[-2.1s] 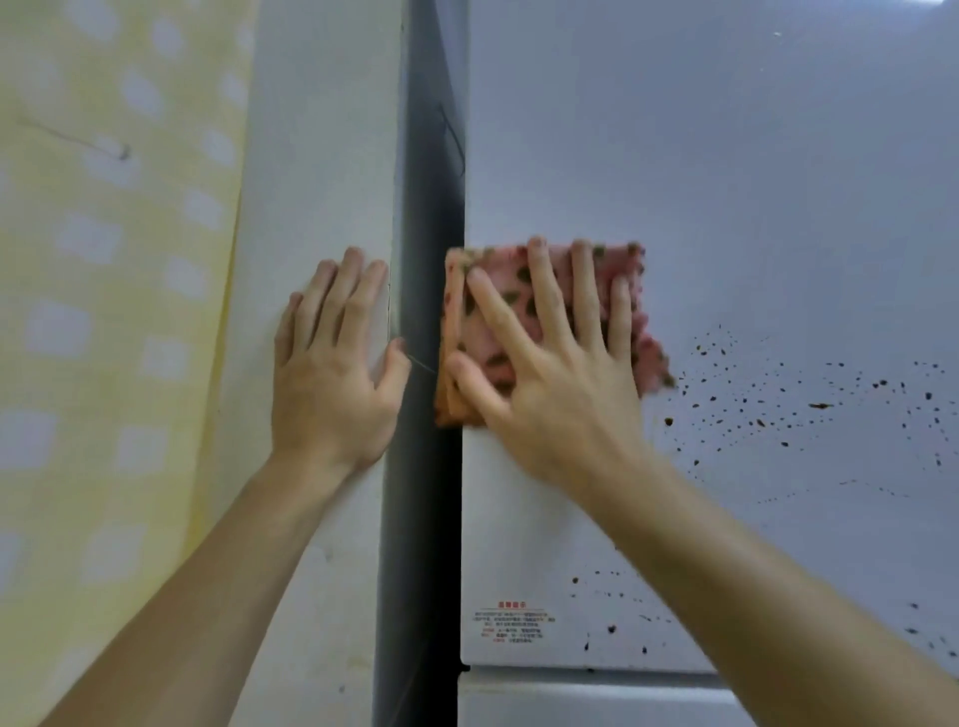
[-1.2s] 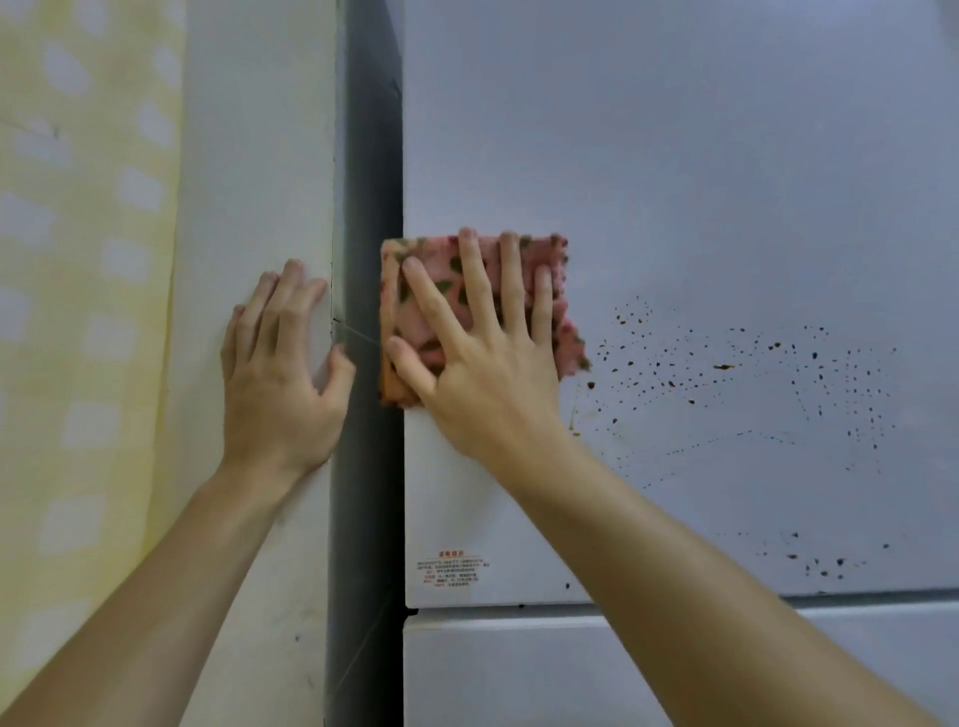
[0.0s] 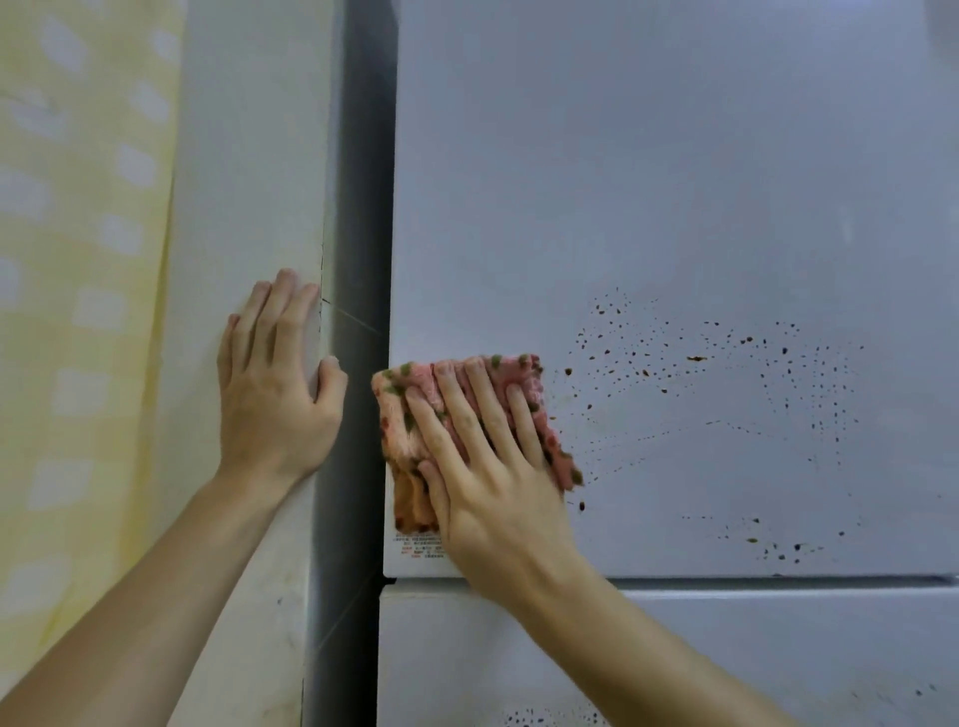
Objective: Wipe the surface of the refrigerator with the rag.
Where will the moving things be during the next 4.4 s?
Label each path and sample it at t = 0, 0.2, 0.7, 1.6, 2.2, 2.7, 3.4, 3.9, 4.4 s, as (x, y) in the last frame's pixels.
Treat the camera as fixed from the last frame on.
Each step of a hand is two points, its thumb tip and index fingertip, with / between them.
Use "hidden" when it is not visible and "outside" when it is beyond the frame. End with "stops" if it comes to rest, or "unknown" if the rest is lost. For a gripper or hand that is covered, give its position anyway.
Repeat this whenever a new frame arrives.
pink patterned rag: (469, 441) (505, 278) (554, 367) (624, 411) (610, 407) (658, 307) (688, 295) (731, 395) (710, 347)
left hand: (327, 356)/(304, 281) (331, 357)/(315, 284) (433, 361)/(430, 303) (475, 361)/(459, 290) (477, 360)/(459, 288) (477, 357)/(461, 285) (537, 342)/(528, 276) (546, 349)/(522, 280) (544, 355)/(521, 282)
right hand: (432, 445)/(428, 378) (455, 282)/(472, 214) (507, 377)/(520, 310) (554, 429)/(578, 344) (551, 377)/(606, 308) (616, 257)/(660, 203) (627, 288)/(664, 216) (702, 393)/(730, 321) (663, 311)/(689, 247)

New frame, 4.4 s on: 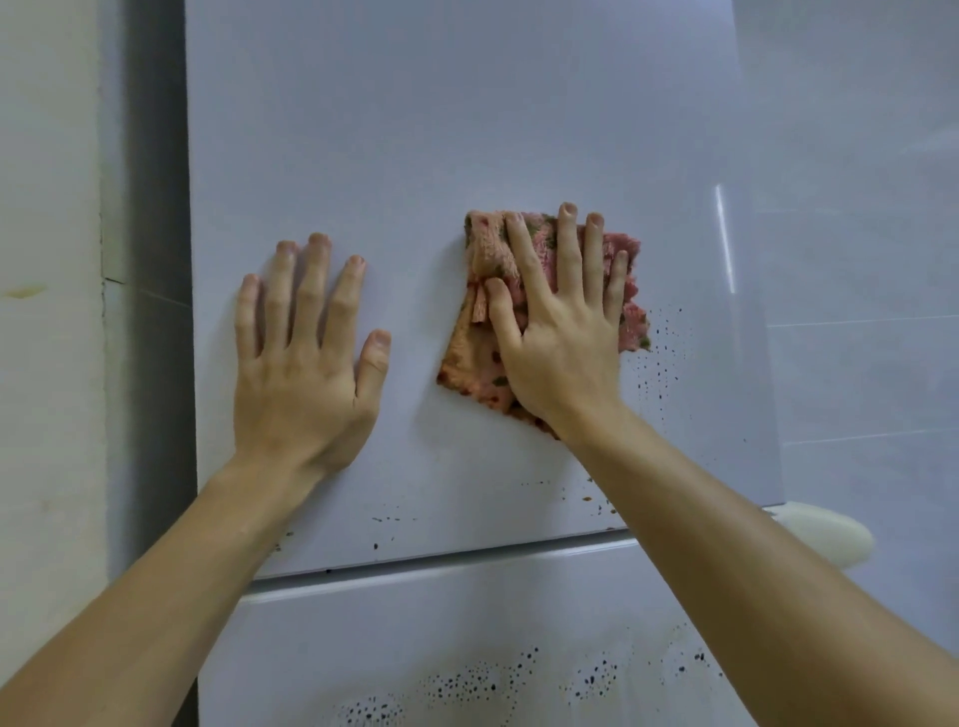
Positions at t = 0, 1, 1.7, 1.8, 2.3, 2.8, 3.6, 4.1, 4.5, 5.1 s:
pink patterned rag: (545, 315) (632, 405) (646, 412) (647, 388) (686, 367) (701, 277) (704, 247) (732, 431) (714, 323) (684, 351)
left hand: (373, 329)/(345, 252) (358, 324)/(344, 250) (404, 351)/(364, 263) stops
right hand: (496, 279)/(521, 213) (617, 364)/(632, 310) (609, 367)/(641, 303) (621, 333)/(650, 273) (659, 328)/(690, 266) (681, 228)/(733, 175) (679, 230)/(719, 182) (720, 398)/(752, 382) (707, 300)/(753, 275) (640, 333)/(671, 272)

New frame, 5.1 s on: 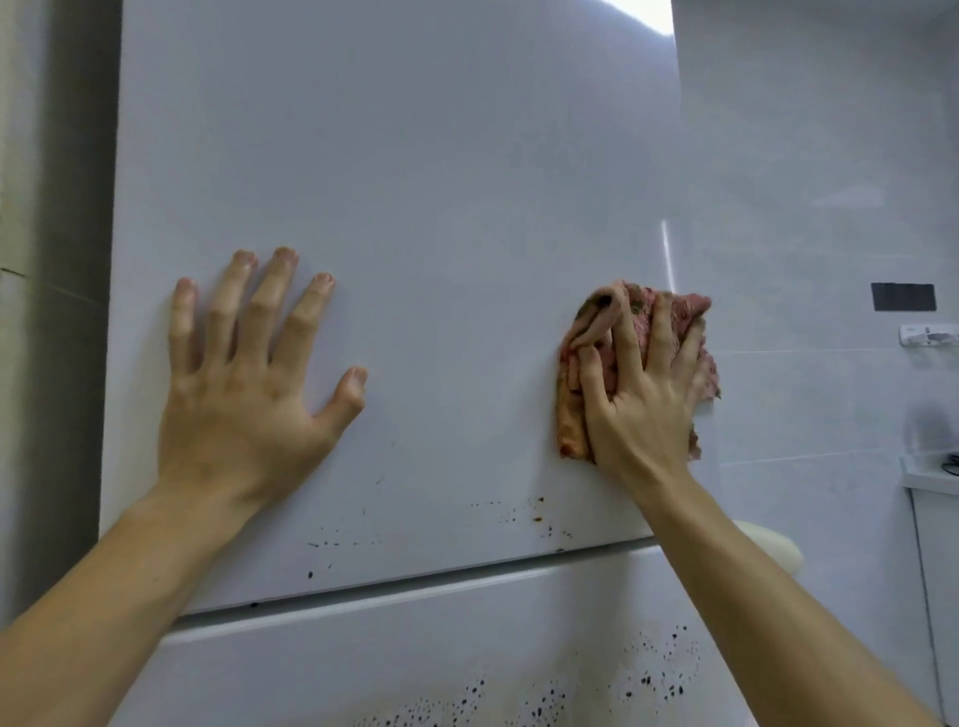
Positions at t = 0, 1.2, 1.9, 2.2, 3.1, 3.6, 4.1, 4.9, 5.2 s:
pink patterned rag: (634, 372) (559, 466) (578, 469) (518, 400) (443, 443) (458, 503) (359, 511) (297, 503) (300, 516)
left hand: (348, 365)/(307, 272) (346, 358)/(305, 270) (345, 360)/(304, 269) (334, 357)/(310, 271) (225, 375)/(223, 296) (200, 390)/(213, 317) (188, 386)/(212, 319) (34, 441)/outside (18, 438)/outside
right hand: (592, 353)/(621, 295) (501, 454)/(529, 384) (521, 468)/(546, 394) (454, 385)/(497, 316) (378, 432)/(418, 358) (392, 524)/(406, 430) (302, 525)/(310, 436) (215, 546)/(242, 433) (204, 558)/(219, 443)

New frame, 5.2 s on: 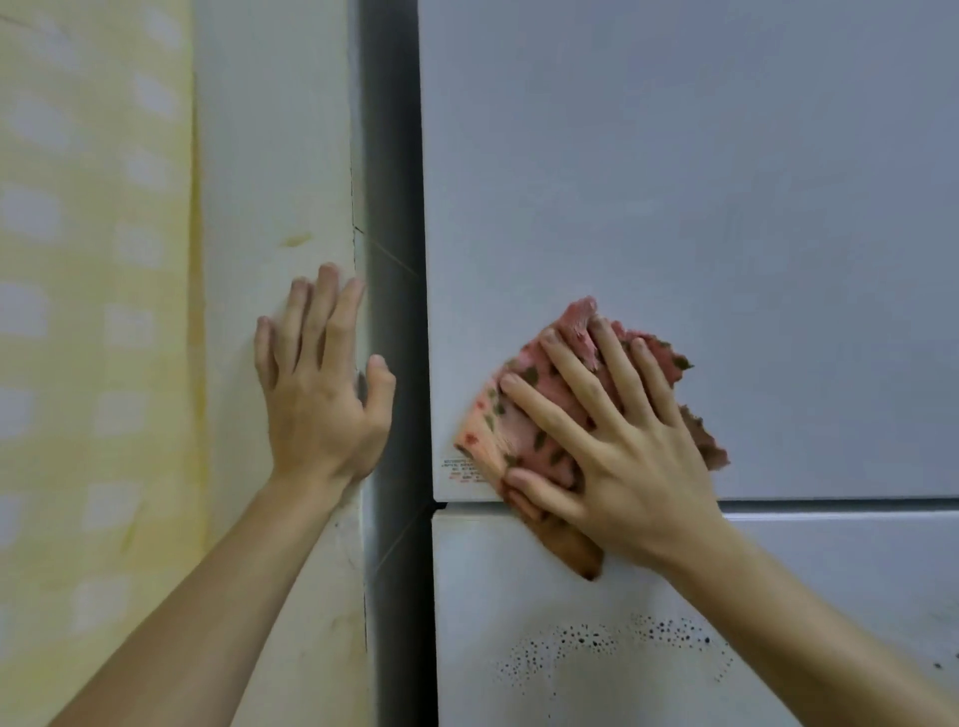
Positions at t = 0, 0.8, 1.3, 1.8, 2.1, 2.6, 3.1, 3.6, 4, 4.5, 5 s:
pink patterned rag: (586, 432) (564, 426) (564, 444) (573, 370) (535, 378) (591, 256) (608, 312) (569, 188) (622, 218) (483, 185) (667, 161)
left hand: (372, 358)/(345, 277) (363, 360)/(333, 279) (360, 357)/(340, 279) (365, 359)/(343, 277) (364, 352)/(342, 277) (356, 321)/(334, 251) (359, 280)/(341, 221) (356, 274)/(343, 223) (351, 226)/(337, 159) (362, 230)/(344, 164) (356, 228)/(337, 155)
right hand: (510, 459)/(514, 365) (474, 450)/(512, 352) (518, 462)/(537, 379) (475, 356)/(561, 278) (471, 390)/(484, 310) (538, 233)/(585, 163) (559, 314)/(572, 234) (520, 174)/(569, 101) (560, 218)/(603, 123) (435, 188)/(438, 106) (610, 132)/(663, 46)

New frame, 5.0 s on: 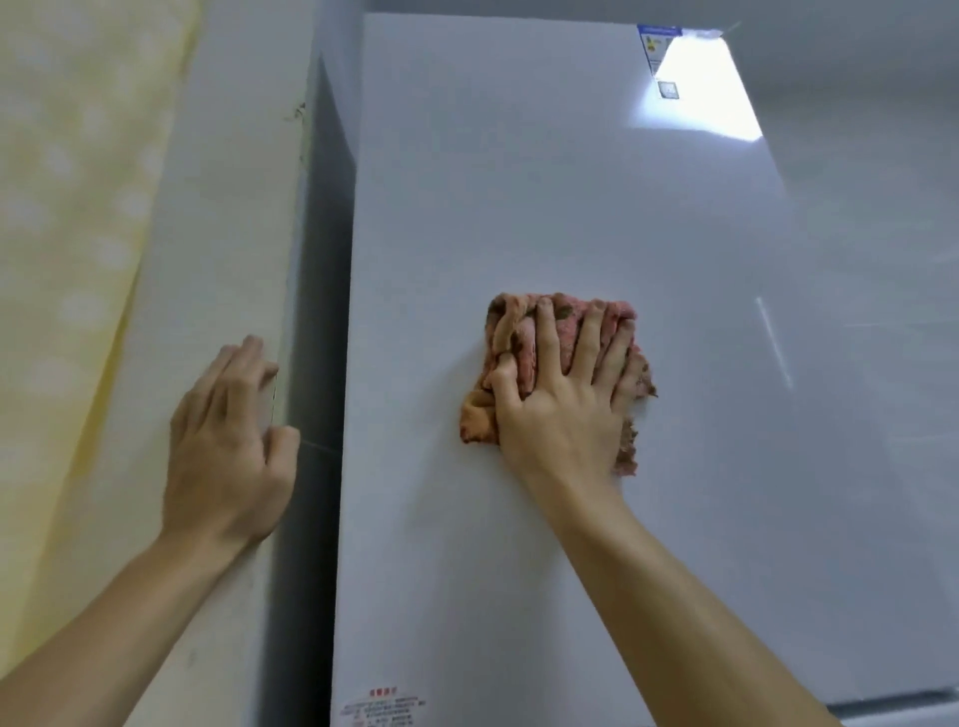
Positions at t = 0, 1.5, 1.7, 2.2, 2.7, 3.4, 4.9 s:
pink patterned rag: (562, 378) (613, 315) (607, 296) (504, 269) (481, 217) (617, 166) (521, 107)
left hand: (277, 430)/(268, 360) (310, 284)/(292, 235) (316, 267)/(302, 212) (322, 239)/(301, 180) (313, 222)/(301, 150) (312, 189)/(302, 123) (314, 124)/(291, 70)
right hand: (513, 356)/(549, 294) (583, 298)/(615, 250) (573, 275)/(623, 242) (478, 276)/(483, 234) (450, 222)/(465, 185) (587, 164)/(621, 140) (501, 108)/(512, 82)

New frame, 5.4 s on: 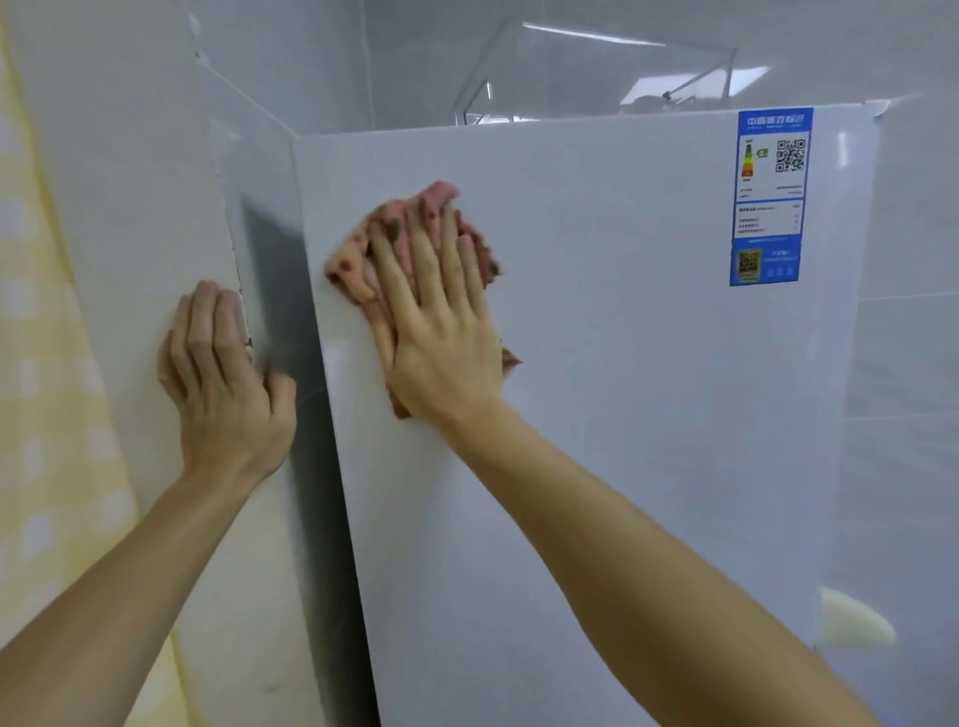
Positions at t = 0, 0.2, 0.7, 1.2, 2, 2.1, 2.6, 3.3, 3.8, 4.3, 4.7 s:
pink patterned rag: (421, 292) (449, 340) (769, 378) (466, 456) (449, 445) (473, 457) (669, 449) (656, 485) (489, 607) (580, 625) (450, 720)
left hand: (264, 369)/(216, 295) (273, 371)/(220, 302) (274, 377)/(227, 308) (281, 389)/(221, 327) (289, 416)/(237, 353) (294, 423)/(241, 361) (305, 457)/(251, 396) (312, 524)/(251, 470) (332, 616)/(284, 570) (332, 675)/(286, 633) (337, 694)/(298, 653)
right hand: (379, 285)/(397, 221) (409, 341)/(415, 282) (759, 354)/(820, 329) (442, 460)/(438, 406) (414, 459)/(410, 402) (448, 456)/(443, 405) (638, 432)/(683, 387) (641, 479)/(667, 426) (458, 615)/(474, 566) (553, 623)/(592, 585) outside/(415, 688)

